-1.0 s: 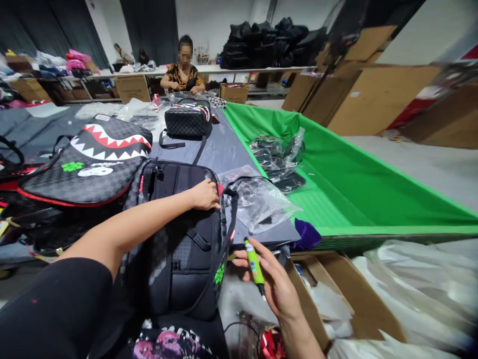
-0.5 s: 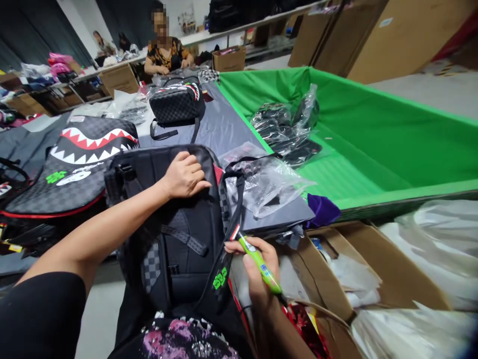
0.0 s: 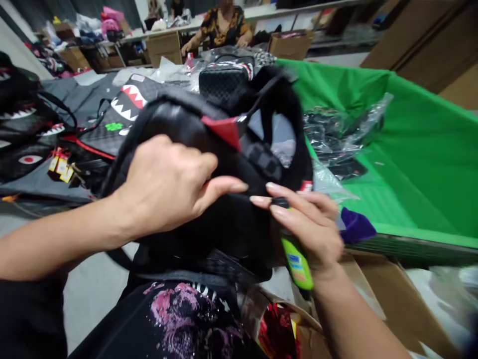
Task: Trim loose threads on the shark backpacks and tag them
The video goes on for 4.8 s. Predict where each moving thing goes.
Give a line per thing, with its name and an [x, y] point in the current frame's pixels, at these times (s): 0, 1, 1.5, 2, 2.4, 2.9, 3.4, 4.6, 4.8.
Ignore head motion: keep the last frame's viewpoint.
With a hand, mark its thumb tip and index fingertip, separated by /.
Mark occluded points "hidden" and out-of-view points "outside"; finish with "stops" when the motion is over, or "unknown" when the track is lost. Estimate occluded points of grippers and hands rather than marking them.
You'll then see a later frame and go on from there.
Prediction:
black checkered shark backpack: [205, 184] [193, 217] [200, 216] [195, 214] [191, 214] stops
green pen-shaped thread burner: [295, 259] [192, 227] [213, 194] [212, 194] [214, 179] [197, 189] stops
left hand: [241, 182]/[198, 182] [190, 187]/[194, 145] [194, 190]/[200, 151] [195, 185]/[200, 150] [195, 183]/[195, 150] [195, 183]/[196, 151] [201, 183]/[196, 150] [195, 181]/[195, 152] [194, 180]/[195, 151]
right hand: [266, 214]/[261, 204] [186, 219]/[178, 202] [199, 194]/[204, 186] [203, 202]/[215, 172] [211, 172]/[196, 176] [189, 188]/[193, 178] [190, 192]/[188, 187] stops

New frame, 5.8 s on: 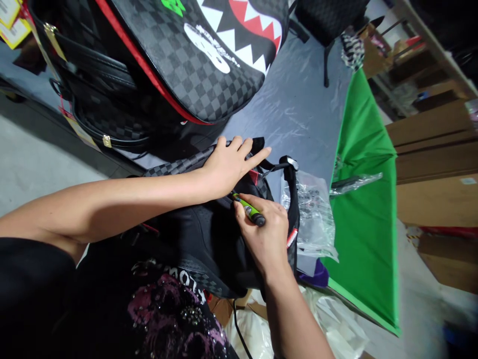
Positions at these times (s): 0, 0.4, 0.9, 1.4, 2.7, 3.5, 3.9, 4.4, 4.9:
black checkered shark backpack: [213, 227] [213, 227] [213, 227] [212, 227] [215, 235] [201, 233] [197, 230] [196, 229] [194, 224]
green pen-shaped thread burner: [249, 210] [251, 210] [250, 211] [248, 211] [231, 218] [218, 212] [196, 200] [201, 200] [196, 197]
right hand: [236, 202]/[235, 196] [237, 203]/[236, 197] [237, 204]/[237, 197] [237, 203]/[236, 197] [220, 212]/[217, 205] [206, 205]/[204, 200] [184, 196]/[184, 187] [188, 200]/[189, 192] [185, 197]/[185, 188]

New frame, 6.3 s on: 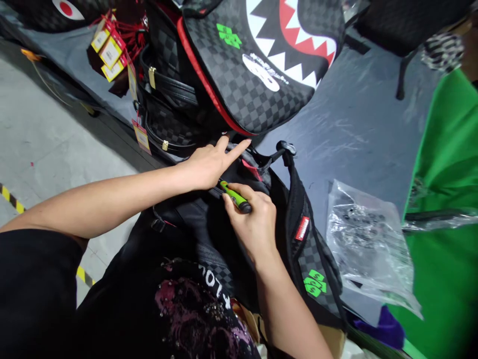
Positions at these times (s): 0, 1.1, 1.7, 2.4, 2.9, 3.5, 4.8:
black checkered shark backpack: [232, 224] [210, 209] [216, 209] [233, 218] [228, 230] [228, 230] hidden
green pen-shaped thread burner: [235, 196] [377, 297] [392, 289] [441, 263] [246, 192] [235, 189] hidden
left hand: [215, 177]/[248, 139] [226, 170]/[253, 135] [244, 173]/[275, 137] [238, 178]/[274, 139] [227, 204]/[235, 142] [222, 199]/[234, 142] unknown
right hand: [226, 193]/[225, 185] [377, 297]/[372, 285] [335, 242]/[329, 230] [368, 234]/[355, 223] [257, 196]/[242, 188] [241, 187]/[231, 184] unknown

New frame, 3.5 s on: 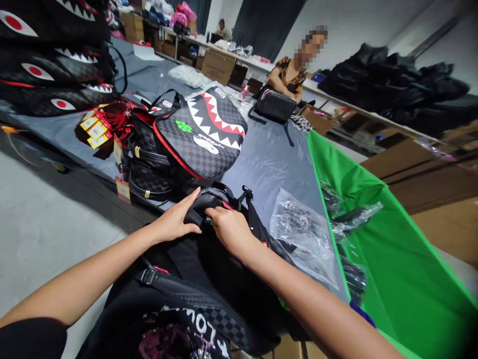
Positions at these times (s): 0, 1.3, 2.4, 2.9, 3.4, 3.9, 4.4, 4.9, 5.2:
black checkered shark backpack: [213, 264] hidden [280, 140] stops
black checkered shark backpack: [196, 130] [196, 130] [198, 128] [317, 112] [234, 235] [233, 242] [224, 225] [223, 215] [223, 218]
green pen-shaped thread burner: [209, 220] hidden hidden [309, 225] [284, 244] [275, 278] [269, 262] [313, 265] [301, 233]

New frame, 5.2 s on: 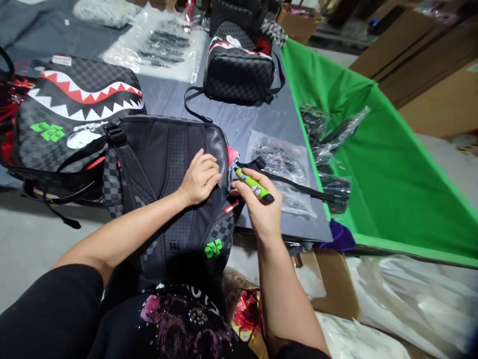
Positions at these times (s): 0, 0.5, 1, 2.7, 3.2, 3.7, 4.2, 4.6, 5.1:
black checkered shark backpack: [170, 197] [169, 189] [169, 187] [165, 241] [168, 238] [161, 230] [165, 218] [166, 218] [160, 212]
green pen-shaped thread burner: [254, 185] [249, 184] [247, 180] hidden [168, 198] [175, 221] [177, 199] [177, 189] [174, 188]
left hand: [221, 175]/[219, 180] [219, 180]/[217, 182] [220, 179]/[218, 182] [188, 182]/[183, 187] [153, 175]/[153, 137] [158, 190]/[163, 133] [164, 176]/[170, 139] [166, 172]/[171, 144] [164, 169]/[170, 146]
right hand: [237, 179]/[242, 171] [230, 177]/[229, 184] [229, 175]/[228, 182] unknown

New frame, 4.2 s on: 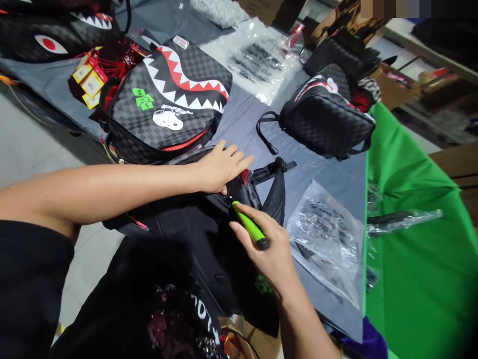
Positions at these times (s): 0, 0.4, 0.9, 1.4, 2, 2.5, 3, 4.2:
black checkered shark backpack: [213, 229] [214, 231] [215, 225] [213, 226] [213, 229] [202, 224] [206, 230] [202, 217]
green pen-shaped thread burner: [250, 225] [247, 212] [242, 209] [240, 208] [240, 210] [230, 210] [226, 207] [214, 187]
left hand: [227, 188]/[255, 157] [229, 184]/[250, 161] [230, 181]/[248, 162] [231, 177]/[246, 162] [229, 180]/[245, 162] [201, 182]/[241, 141] [202, 173]/[236, 144] [201, 167]/[227, 139]
right hand: [235, 218]/[234, 204] [235, 211]/[232, 202] [235, 210]/[228, 203] [232, 207]/[225, 201] [231, 207]/[224, 200] [224, 209]/[219, 196] [220, 206]/[216, 194] [207, 184]/[206, 175]

